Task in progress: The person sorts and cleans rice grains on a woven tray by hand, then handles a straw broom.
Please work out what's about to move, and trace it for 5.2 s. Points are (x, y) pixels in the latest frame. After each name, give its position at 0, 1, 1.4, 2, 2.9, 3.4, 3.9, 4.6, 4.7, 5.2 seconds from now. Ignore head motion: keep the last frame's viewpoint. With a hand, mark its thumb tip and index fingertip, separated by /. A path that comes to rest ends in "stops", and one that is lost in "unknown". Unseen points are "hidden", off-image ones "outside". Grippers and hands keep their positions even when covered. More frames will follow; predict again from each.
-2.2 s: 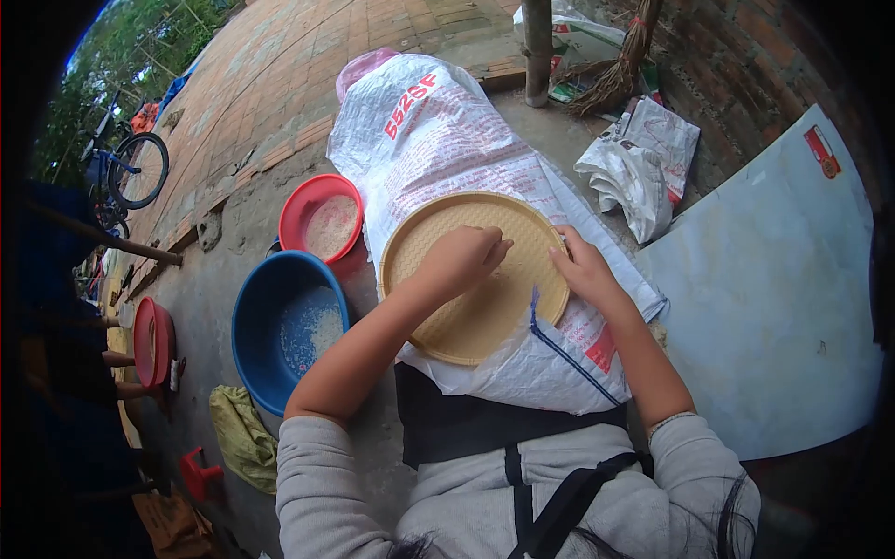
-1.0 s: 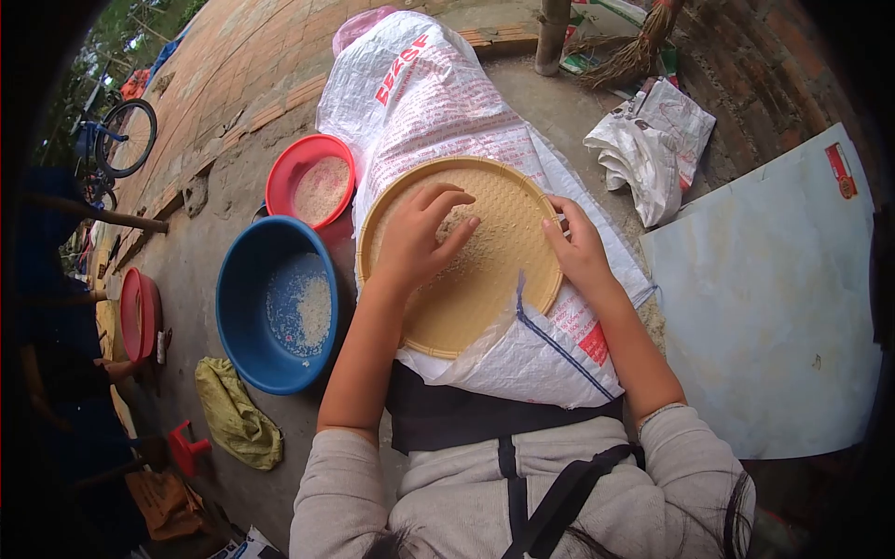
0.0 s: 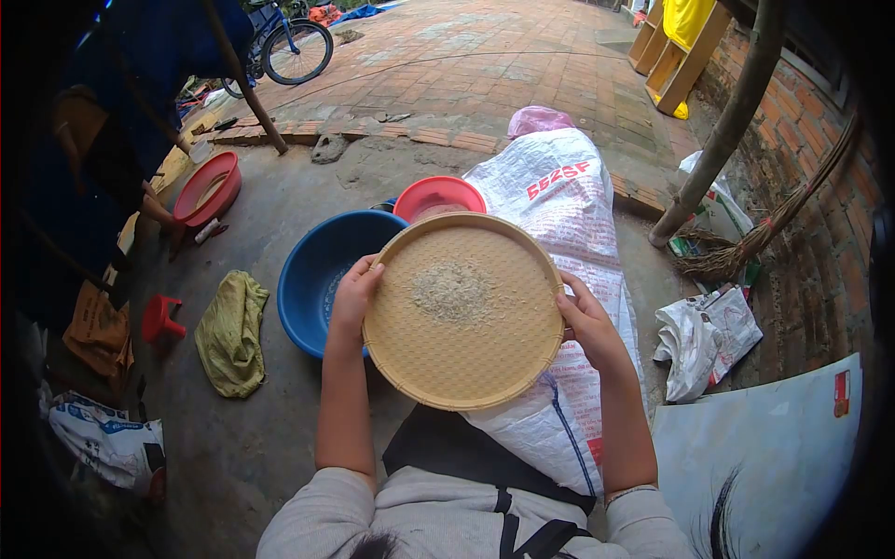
round woven tray: (464, 310) (406, 326) (558, 310) (581, 329) (562, 337) (548, 335) stops
left hand: (382, 266)/(392, 260) (314, 291)/(322, 269) (487, 266)/(490, 241) (527, 285)/(529, 258) (547, 277)/(551, 261) (545, 278)/(562, 281) (528, 264)/(546, 262) (525, 267)/(542, 264) (527, 268)/(544, 267) (549, 279)/(564, 283)
right hand: (560, 294)/(552, 275) (498, 297)/(492, 274) (639, 292)/(637, 279) (651, 318)/(651, 310) (572, 330)/(575, 326) (571, 298)/(583, 281) (553, 322)/(554, 317) (553, 321)/(557, 311) (552, 324)/(554, 319) (583, 306)/(584, 296)

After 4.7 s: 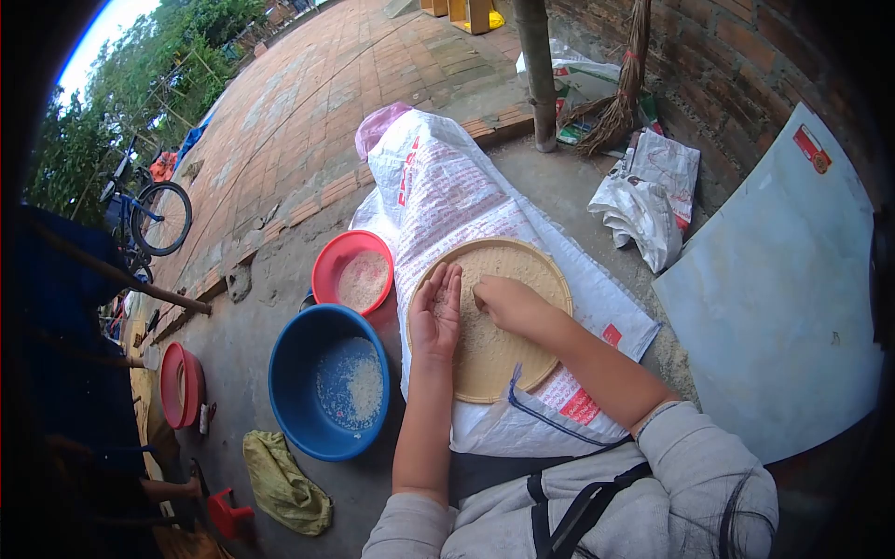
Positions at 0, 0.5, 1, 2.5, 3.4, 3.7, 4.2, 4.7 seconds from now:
left hand: (427, 283)/(442, 267) (453, 274)/(471, 264) (451, 279)/(468, 271) (441, 276)/(455, 265) (438, 274)/(454, 263) (436, 279)/(452, 267) (441, 281)/(452, 286) (425, 269)/(427, 300)
right hand: (485, 308)/(484, 303) (495, 278)/(489, 269) (483, 281)/(481, 276) (495, 323)/(493, 314) (487, 328)/(479, 308) (477, 301)/(473, 295) (498, 272)/(497, 242) (509, 263)/(509, 234)

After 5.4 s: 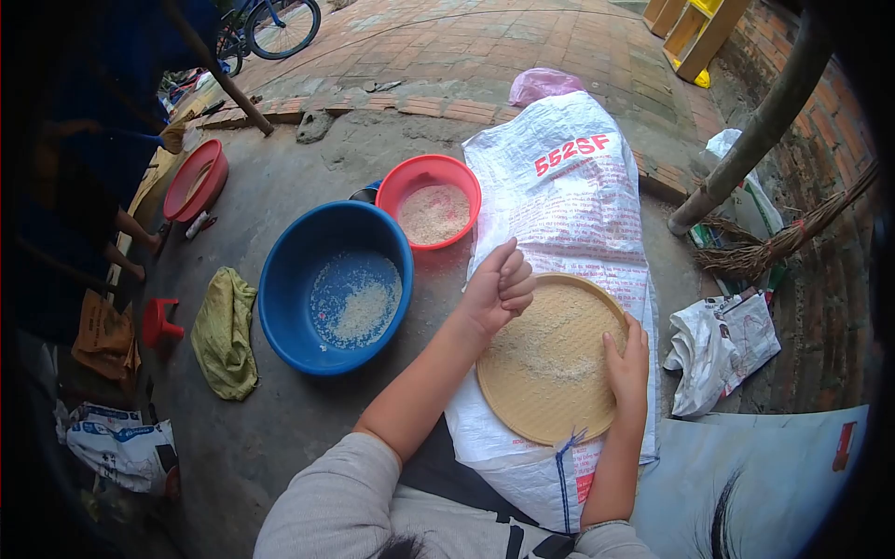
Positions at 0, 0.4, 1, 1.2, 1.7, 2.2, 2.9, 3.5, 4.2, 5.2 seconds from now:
round woven tray: (554, 359) (549, 361) (548, 352) (545, 353) (560, 362) (551, 351) (539, 342) (539, 345) (539, 349) (536, 367)
small steel bowl: hidden (368, 197) (368, 197) (368, 197) (368, 197) (368, 197) (368, 197) (364, 206) (411, 288) (424, 307)
large blue plastic basin: (336, 288) (336, 288) (336, 288) (336, 288) (336, 288) (336, 288) (326, 285) (296, 277) stops
left hand: (512, 240)/(499, 275) (403, 219)/(409, 228) (357, 167)/(345, 162) (396, 177)/(400, 177) (554, 304)/(567, 305) (554, 312)/(574, 315) (415, 313)/(412, 294) (387, 224)/(362, 213) (413, 320)/(408, 306) (535, 383)/(544, 373)
right hand: (611, 336)/(629, 315) (611, 327)/(622, 313) (606, 324)/(618, 309) (577, 341)/(599, 315) (549, 375)/(552, 372) (618, 326)/(639, 304) (619, 326)/(620, 307) unknown

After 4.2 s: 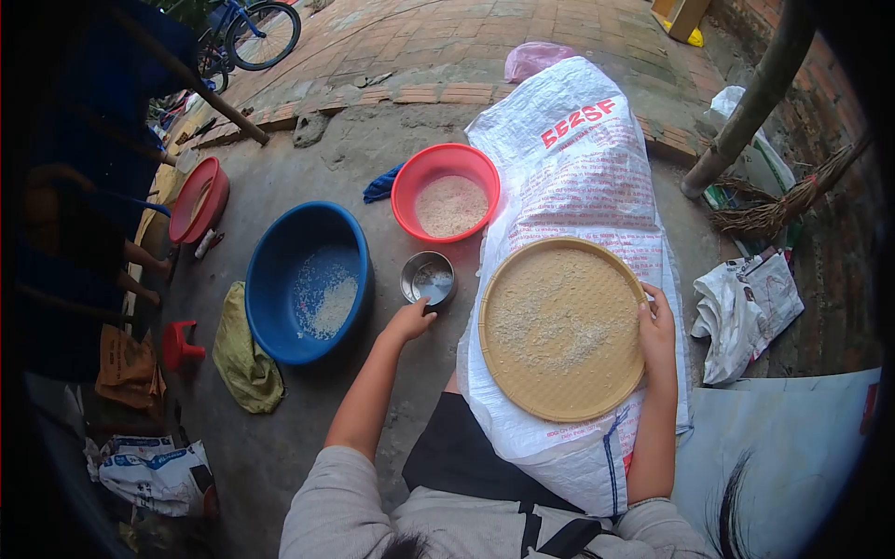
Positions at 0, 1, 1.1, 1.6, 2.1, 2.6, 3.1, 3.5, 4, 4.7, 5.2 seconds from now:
round woven tray: (565, 330) (563, 350) (565, 352) (565, 352) (563, 345) (561, 331) (443, 302) (265, 287) (314, 293) (332, 293) (332, 293)
white sack with red print: (576, 235) (576, 235) (576, 235) (576, 235) (576, 235) (576, 235) (576, 235) (576, 235) (576, 235) (699, 253) (746, 291)
small steel bowl: (428, 279) (443, 298) (443, 298) (443, 298) (443, 298) (443, 298) (443, 298) (443, 298) (443, 298) (428, 280) (297, 256)
left hand: (433, 311)/(427, 298) (564, 367)/(573, 356) (560, 357)/(567, 350) (532, 306)/(538, 304) (500, 288)/(501, 307) (429, 287)/(425, 277) (345, 303)/(358, 292) (240, 299)/(225, 283) (269, 300)/(253, 296) (418, 300)/(415, 288) (297, 284)/(295, 275)
right hand: (643, 304)/(642, 285) (625, 322)/(639, 295) (608, 329)/(623, 298) (557, 370)/(559, 362) (634, 314)/(644, 298) (642, 310)/(641, 316) (561, 305)/(548, 302) (464, 404)/(461, 379) (474, 397)/(470, 386) (837, 285)/(838, 276) (739, 268)/(730, 249)

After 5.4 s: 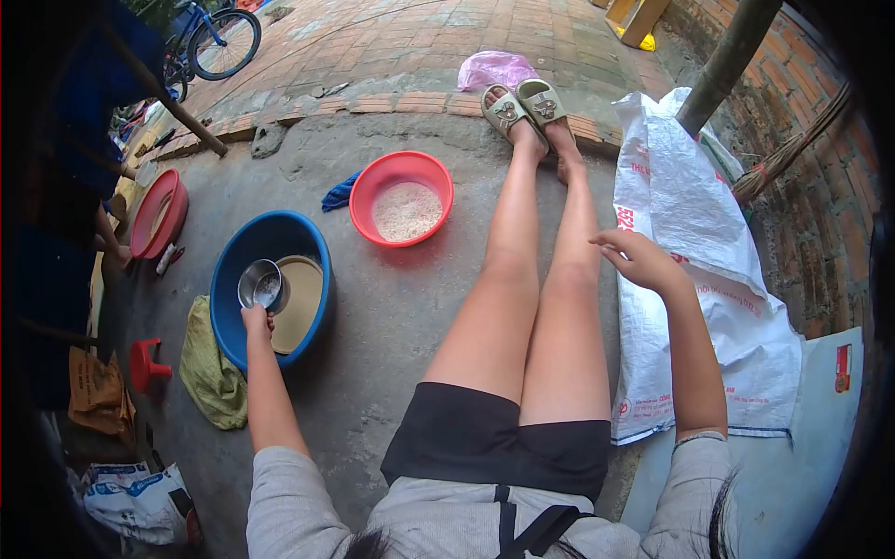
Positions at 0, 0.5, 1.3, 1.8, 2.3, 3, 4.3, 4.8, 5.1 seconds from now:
small steel bowl: (262, 285) (264, 320) stops
red plastic bowl of rice: (401, 198) (401, 198) (401, 198) (401, 198) (410, 198) (400, 204) (269, 264) stops
left hand: (260, 307)/(262, 302) (416, 227)/(406, 206) outside/(171, 486) (490, 533)/(366, 85) (392, 174)/(378, 185) (399, 238)/(392, 239) (308, 308)/(304, 309) (255, 228)/(240, 246) (588, 33)/outside
right hand: (607, 250)/(599, 239) (610, 259)/(605, 246) (457, 333)/(401, 250) (571, 187)/(549, 140) (585, 134)/(570, 119) (563, 183)/(558, 174) (533, 179)/(527, 167) (541, 169)/(534, 160) (540, 108)/(526, 73)

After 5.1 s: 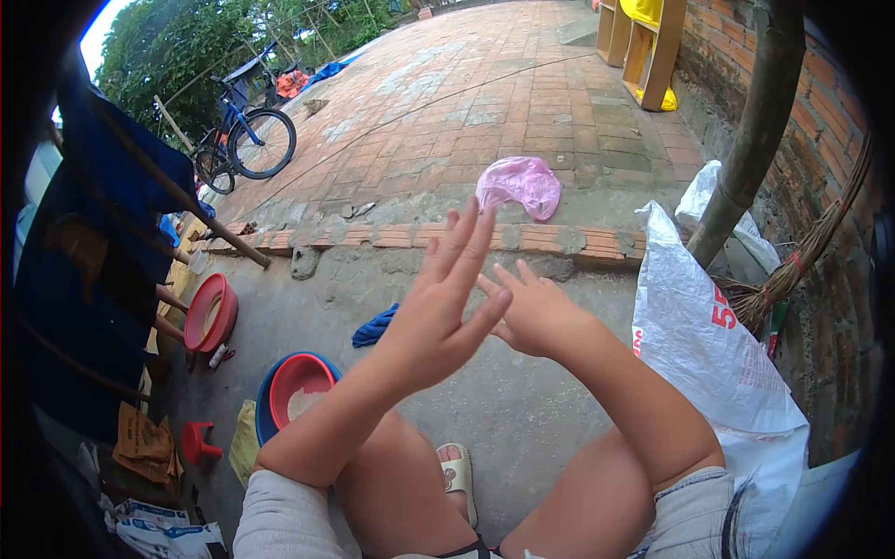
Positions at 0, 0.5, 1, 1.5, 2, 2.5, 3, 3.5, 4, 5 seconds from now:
left hand: (503, 291)/(487, 211) (532, 266)/(523, 212) (522, 286)/(509, 225) (531, 270)/(516, 219) (553, 266)/(542, 225) (569, 289)/(565, 258) (468, 317)/(453, 282) unknown
right hand: (496, 326)/(485, 277) (523, 294)/(507, 253) (550, 282)/(546, 227) (546, 274)/(553, 216) (540, 262)/(554, 222) (584, 277)/(602, 241) (509, 279)/(530, 233) outside unknown

